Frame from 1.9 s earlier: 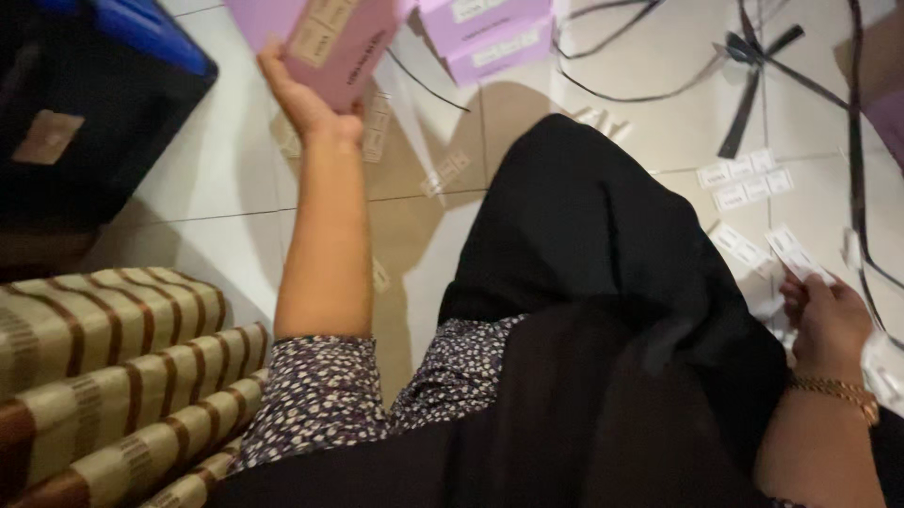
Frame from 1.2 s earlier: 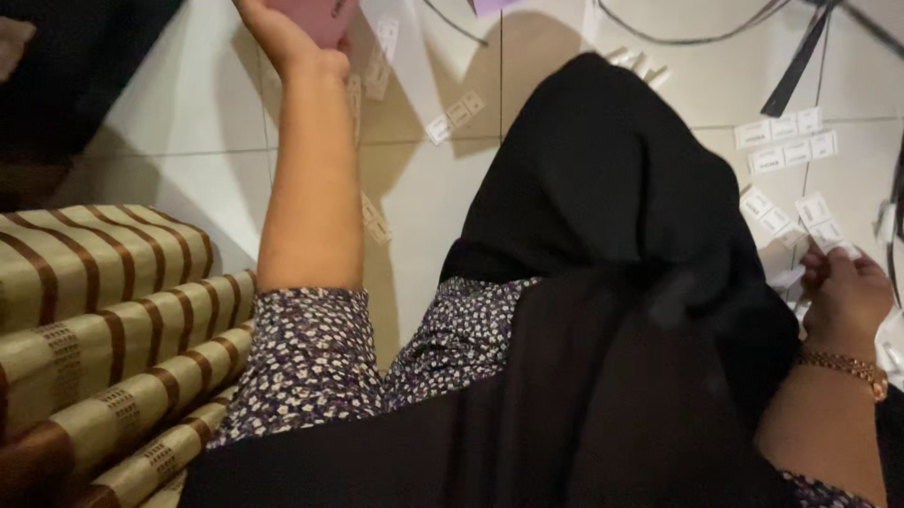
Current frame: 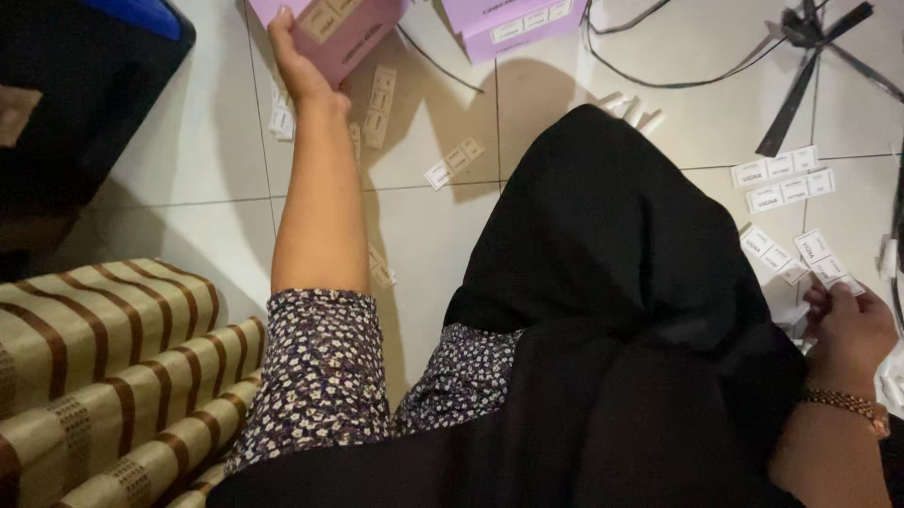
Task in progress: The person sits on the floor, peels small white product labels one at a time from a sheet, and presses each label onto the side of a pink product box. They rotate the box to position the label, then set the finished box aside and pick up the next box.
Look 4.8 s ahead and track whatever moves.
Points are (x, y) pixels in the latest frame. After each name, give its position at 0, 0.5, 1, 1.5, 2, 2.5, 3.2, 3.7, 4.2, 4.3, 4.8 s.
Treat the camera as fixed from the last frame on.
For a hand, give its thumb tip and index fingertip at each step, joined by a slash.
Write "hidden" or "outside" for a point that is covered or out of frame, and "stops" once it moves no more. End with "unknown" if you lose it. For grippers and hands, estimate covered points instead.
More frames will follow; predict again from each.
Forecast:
pink product box: (336, 31) (271, 8) outside outside (891, 299) (819, 374) (784, 156) (307, 18) (320, 21) (322, 22) (333, 25)
white product label: (823, 261) (821, 259) (808, 251) (795, 256) hidden hidden hidden (811, 249) (817, 255) (819, 251) (812, 254)
left hand: (280, 9)/(302, 6) (216, 28)/outside (223, 73)/(242, 11) (486, 140)/(602, 65) (675, 265)/(734, 296) (651, 295)/(684, 325) (516, 191)/(602, 176) outside unknown
right hand: (838, 286)/(825, 288) (839, 280)/(834, 275) (829, 278)/(833, 279) (833, 276)/(834, 276) (830, 248)/(821, 250) (815, 276)/(810, 279) (831, 253)/(827, 257) (829, 278)/(843, 277) (834, 280)/(851, 279) (835, 281)/(852, 278) (832, 283)/(844, 282)

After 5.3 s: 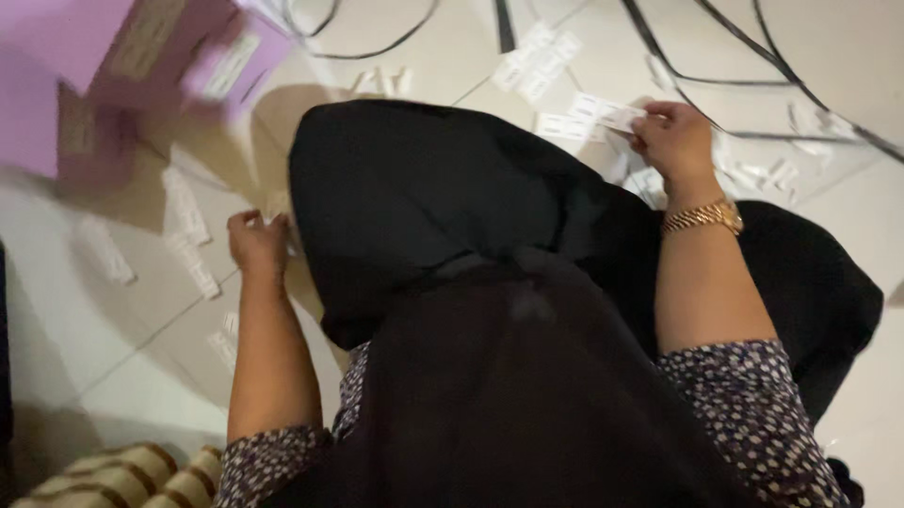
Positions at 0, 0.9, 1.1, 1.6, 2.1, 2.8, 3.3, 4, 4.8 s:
white product label: (607, 113) (607, 104) (645, 81) (636, 79) (621, 88) (616, 77) stops
white product label: (278, 214) (392, 12) outside (547, 10) (535, 9) (520, 9) (532, 5) (538, 6) (544, 10)
left hand: (286, 212)/(258, 213) (378, 32)/(365, 0) outside (520, 15)/outside outside/(490, 12) (499, 3)/outside (500, 6)/outside (507, 7)/outside (509, 18)/outside
right hand: (636, 122)/(643, 114) (647, 107)/(646, 106) (687, 100)/(683, 93) (675, 92)/(673, 85) (653, 102)/(658, 89) (543, 164)/(543, 110) (542, 168)/(542, 110) stops

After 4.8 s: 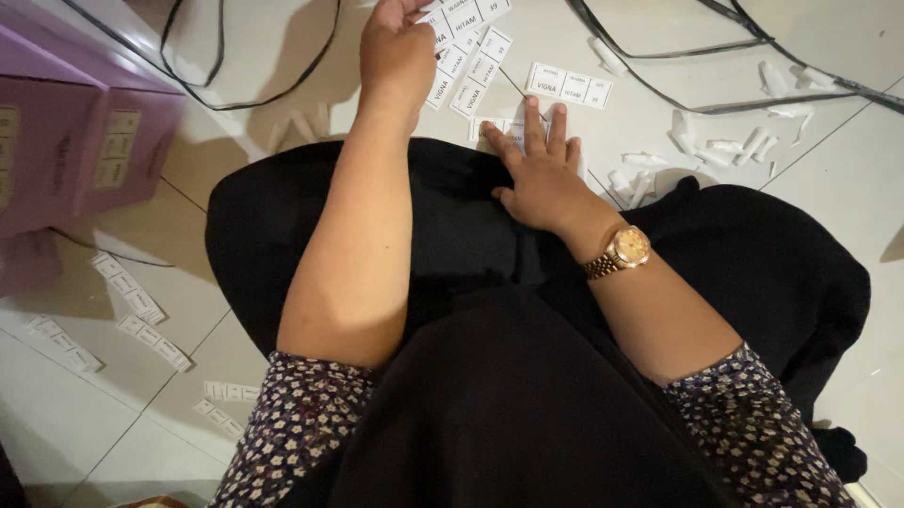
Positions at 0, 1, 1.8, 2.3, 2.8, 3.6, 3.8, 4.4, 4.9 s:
white product label: (463, 17) (505, 33) (554, 54) (584, 68) (601, 66) (598, 78) (572, 91) stops
left hand: (425, 33)/outside (487, 37)/(489, 10) (543, 135)/(532, 109) (576, 85)/(559, 79) (510, 85)/(507, 68) (481, 78)/(462, 63) (513, 116)/(513, 97) (502, 93)/(508, 92) (500, 92)/(509, 98)
right hand: (496, 196)/(486, 126) (549, 121)/(560, 94) (608, 115)/(615, 113) (610, 83)/(615, 85) (629, 79)/(633, 78) (625, 93)/(624, 86) (606, 101)/(603, 91) (608, 94)/(604, 74) (606, 95)/(603, 71)

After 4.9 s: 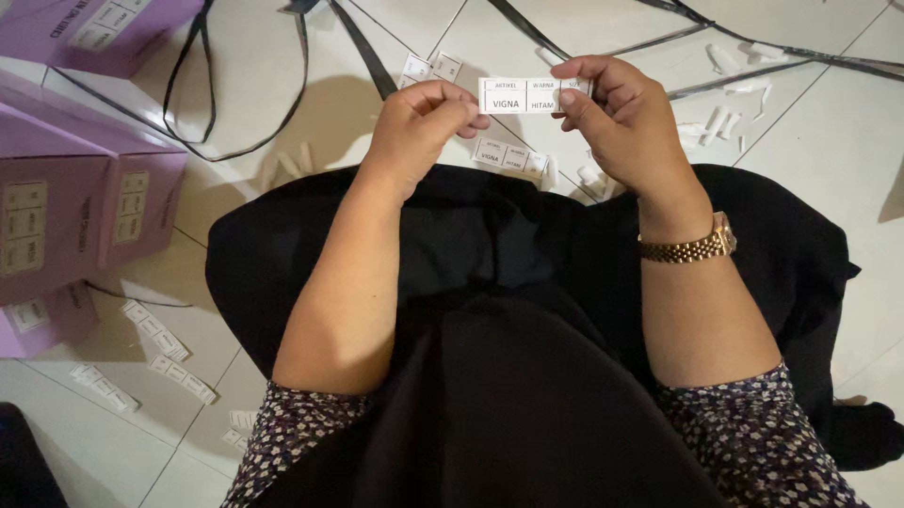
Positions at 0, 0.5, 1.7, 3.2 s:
white product label: (534, 96) (535, 98) (519, 111) hidden
left hand: (467, 106)/(477, 110) (479, 115)/(488, 119) (507, 119)/(507, 122) (442, 117)/(433, 115)
right hand: (560, 96)/(555, 76) (554, 99)/(551, 68) (535, 112)/(537, 108) (666, 27)/(667, 34)

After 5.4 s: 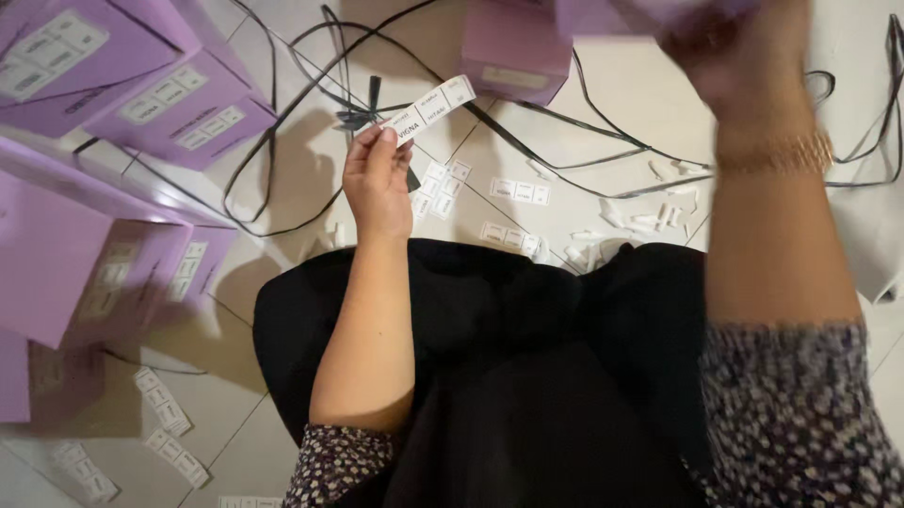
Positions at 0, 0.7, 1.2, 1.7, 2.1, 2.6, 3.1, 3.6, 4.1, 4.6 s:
pink product box: hidden (693, 327) (694, 295) (689, 233) (689, 233) (684, 265) (679, 309) (676, 311) (667, 306) (666, 307)
white product label: (428, 110) (542, 158) (682, 216) (687, 168) (679, 130) (668, 208) (673, 276) (663, 276) (660, 277) (652, 278)
left hand: (388, 139)/(388, 130) (550, 257)/(567, 243) (600, 214)/(605, 201) (628, 166)/(629, 146) (634, 142)/(586, 66) (613, 201)/(603, 198) (617, 274)/(599, 271) (607, 273)/(590, 271) (606, 277)/(585, 279) (603, 280)/(583, 282)

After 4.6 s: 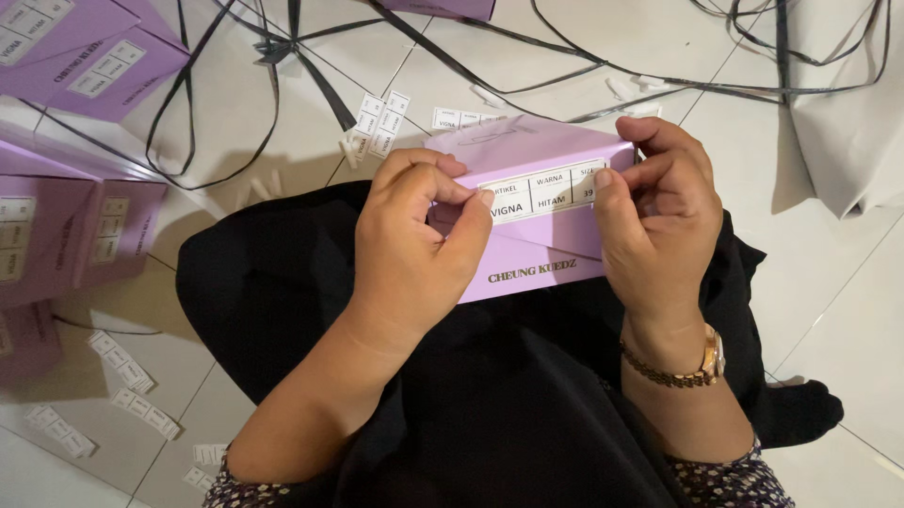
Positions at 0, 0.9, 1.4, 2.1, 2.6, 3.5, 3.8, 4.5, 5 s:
pink product box: (540, 219) (536, 217) (528, 219) (526, 211) (421, 191) outside outside outside outside
pink product box: (40, 226) (40, 226) (40, 226) (40, 226) (40, 226) (40, 226) (40, 226) (2, 215) outside
pink product box: (121, 226) (121, 226) (121, 226) (121, 226) (121, 226) (121, 226) (121, 226) (110, 208) (32, 182)
white product label: (545, 192) (544, 192) (542, 191) (563, 168) (542, 254) outside outside outside outside
left hand: (487, 197)/(465, 202) (487, 196)/(462, 200) (477, 197)/(439, 174) (495, 170)/(483, 117) (391, 216)/(420, 152) outside outside (39, 273)/(82, 218) outside/(35, 181)
right hand: (604, 173)/(613, 191) (600, 173)/(611, 189) (597, 170)/(625, 158) (544, 256)/(552, 175) (460, 337)/(415, 329) (422, 243)/(396, 203) (460, 154)/(458, 110) (482, 143)/(486, 113) (487, 141)/(498, 125)

